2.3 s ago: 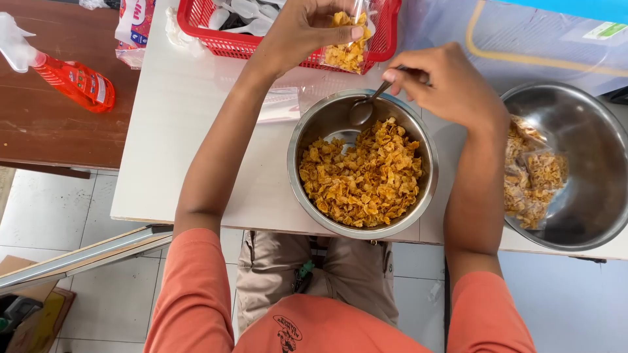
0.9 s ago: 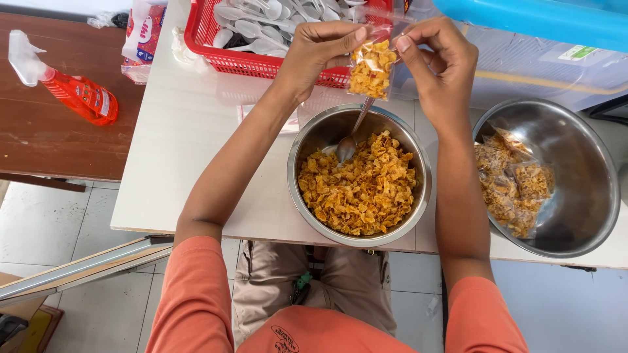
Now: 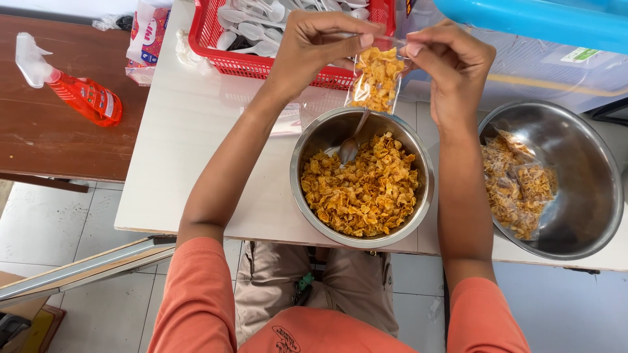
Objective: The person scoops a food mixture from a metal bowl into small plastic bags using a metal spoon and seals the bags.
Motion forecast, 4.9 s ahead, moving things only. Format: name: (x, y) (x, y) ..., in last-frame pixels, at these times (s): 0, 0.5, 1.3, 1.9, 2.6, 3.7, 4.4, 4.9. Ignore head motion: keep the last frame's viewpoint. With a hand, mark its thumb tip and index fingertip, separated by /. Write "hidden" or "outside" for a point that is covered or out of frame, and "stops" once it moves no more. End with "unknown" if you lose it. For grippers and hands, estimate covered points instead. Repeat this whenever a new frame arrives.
small clear bag filled with flakes: (377, 76) (369, 83) (359, 110) (350, 119) (356, 115) (340, 86) (338, 91) (338, 94)
left hand: (372, 40)/(379, 29) (383, 50)/(392, 31) (382, 75)/(382, 73) (376, 85)/(378, 89) (380, 72)/(386, 75) (355, 44)/(361, 37) (354, 47)/(360, 46) (354, 50)/(363, 49)
right hand: (409, 44)/(411, 38) (399, 42)/(404, 41) (385, 67)/(385, 65) (381, 83)/(379, 79) (382, 64)/(394, 64) (455, 81)/(454, 75) (574, 49)/(565, 56) (574, 48)/(578, 49)

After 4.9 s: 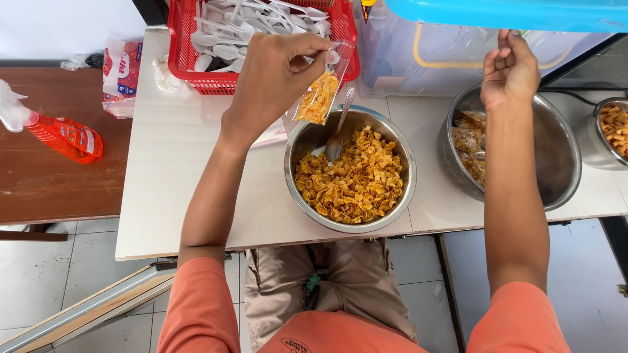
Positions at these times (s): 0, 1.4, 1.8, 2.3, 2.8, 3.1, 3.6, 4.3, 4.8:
small clear bag filled with flakes: (320, 93) (312, 91) (328, 82) (351, 64) (347, 66) (356, 66) (369, 85) (379, 104) (385, 121)
left hand: (328, 54)/(336, 52) (321, 51)/(327, 51) (325, 44)/(341, 37) (341, 33)/outside (345, 41)/(348, 25) (339, 44)/(350, 29) (346, 65)/(353, 59) (360, 84)/(363, 89) (365, 102)/(371, 109)
right hand: (508, 32)/(512, 33) (538, 52)/(518, 38) (542, 31)/(527, 29) (381, 38)/(383, 30) (370, 44)/(371, 38) (373, 39)/(374, 35) (398, 58)/(400, 56) (411, 83)/(413, 83) (421, 93)/(415, 98)

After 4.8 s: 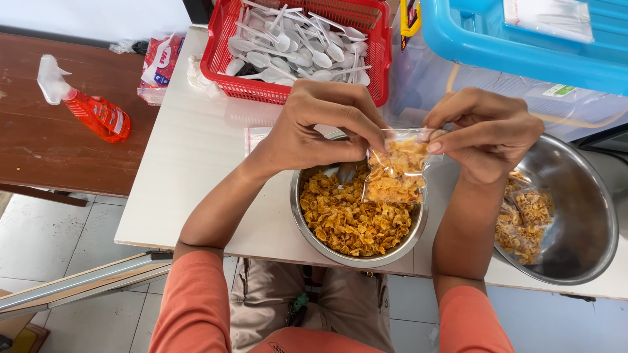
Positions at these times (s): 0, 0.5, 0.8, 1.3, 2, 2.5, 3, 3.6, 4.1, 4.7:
small clear bag filled with flakes: (396, 168) (394, 170) (389, 142) (390, 97) (366, 60) (395, 87) (549, 183) (520, 182) stops
stack of empty clear plastic bags: (259, 140) (259, 140) (259, 140) (259, 140) (259, 140) (259, 140) (259, 140) (259, 140) (270, 145) (373, 131)
left hand: (379, 142)/(384, 152) (378, 133)/(383, 157) (373, 123)/(387, 119) (369, 91)/(375, 69) (371, 82)/(371, 53) (384, 97)/(384, 53) (364, 68)/(357, 55) (286, 142)/(294, 116) (287, 139)/(285, 116) (338, 179)/(375, 145)
right hand: (444, 140)/(436, 144) (435, 144)/(424, 154) (433, 153)/(420, 125) (411, 95)/(419, 83) (421, 66)/(423, 45) (400, 111)/(405, 89) (543, 199)/(563, 184) (447, 191)/(448, 208) (434, 159)/(436, 174) (374, 157)/(374, 147)

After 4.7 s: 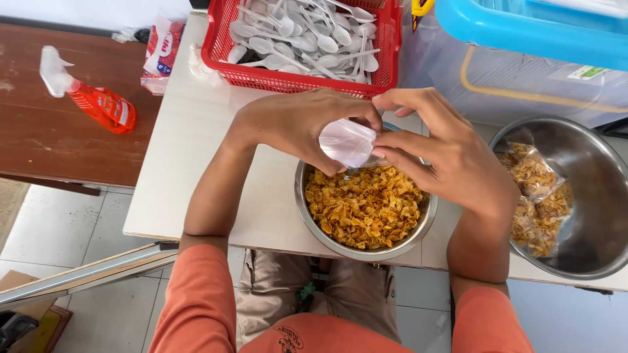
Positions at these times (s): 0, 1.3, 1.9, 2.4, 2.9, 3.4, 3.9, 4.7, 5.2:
stack of empty clear plastic bags: (346, 142) (334, 129) (278, 141) stops
small clear plastic bag: hidden (373, 128) (408, 62) (381, 102) (393, 88) (388, 106) (369, 98) (357, 68) (375, 89)
left hand: (338, 173)/(377, 137) (329, 158)/(356, 120) (392, 70)/(392, 56) (395, 96)/(390, 79) (392, 81)/(392, 50) (392, 112)/(390, 100) (378, 91)/(378, 89) (343, 66)/(357, 42) (363, 90)/(370, 93)
right hand: (375, 151)/(375, 140) (391, 124)/(387, 126) (450, 52)/(442, 51) (393, 100)/(399, 67) (406, 85)/(408, 68) (388, 111)/(394, 90) (387, 108)/(387, 104) (393, 85)/(393, 75) (378, 84)/(374, 77)

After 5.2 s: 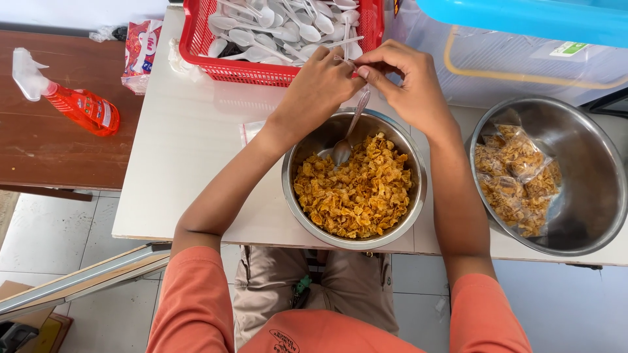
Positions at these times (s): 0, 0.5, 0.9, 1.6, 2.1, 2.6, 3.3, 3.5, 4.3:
small clear plastic bag: (357, 76) (356, 78) (355, 83) (354, 73) (352, 70) (356, 72) (349, 66) (346, 58) (365, 54)
left hand: (346, 79)/(353, 81) (332, 71)/(349, 73) (336, 73)/(346, 77) (337, 66)/(343, 71) (332, 64)/(343, 67) (343, 64)/(345, 75) (338, 58)/(342, 62) (342, 64)/(345, 58) (356, 75)/(342, 89)
right hand: (359, 71)/(354, 64) (439, 43)/(438, 49) (473, 33)/(477, 43) (468, 25)/(488, 46) (478, 16)/(516, 44) (482, 29)/(497, 47) (497, 57)/(510, 62) (478, 67)/(486, 70) (378, 79)/(392, 53)

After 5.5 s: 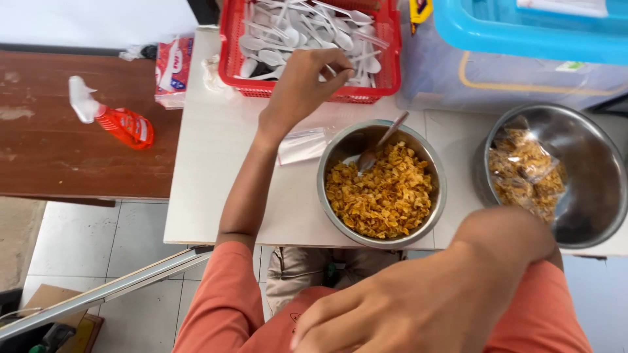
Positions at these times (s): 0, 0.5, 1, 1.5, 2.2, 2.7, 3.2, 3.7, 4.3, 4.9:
metal spoon: (381, 143) (381, 143) (381, 143) (375, 147) (387, 164) (425, 178) (433, 161) (417, 168) (392, 167) (416, 152)
small clear plastic bag: (364, 51) (370, 52) (370, 56) (367, 76) (364, 100) (362, 166) (372, 190) (365, 197) (366, 190) (371, 176)
left hand: (352, 74)/(356, 74) (357, 74)/(359, 77) (353, 76)/(354, 81) (354, 83)/(352, 86) (362, 121)/(353, 119) (362, 182)/(355, 181) (378, 205)/(371, 191) (373, 206)/(371, 187) (379, 207)/(376, 189) (377, 183)/(377, 164)
right hand: (390, 258)/(364, 250) outside (402, 122)/(405, 117) (407, 133)/(390, 137) (397, 158)/(390, 166) (451, 167)/(439, 171) (461, 147)/(448, 154) (439, 152)/(429, 161) (422, 149)/(410, 157) (472, 139)/(447, 143)

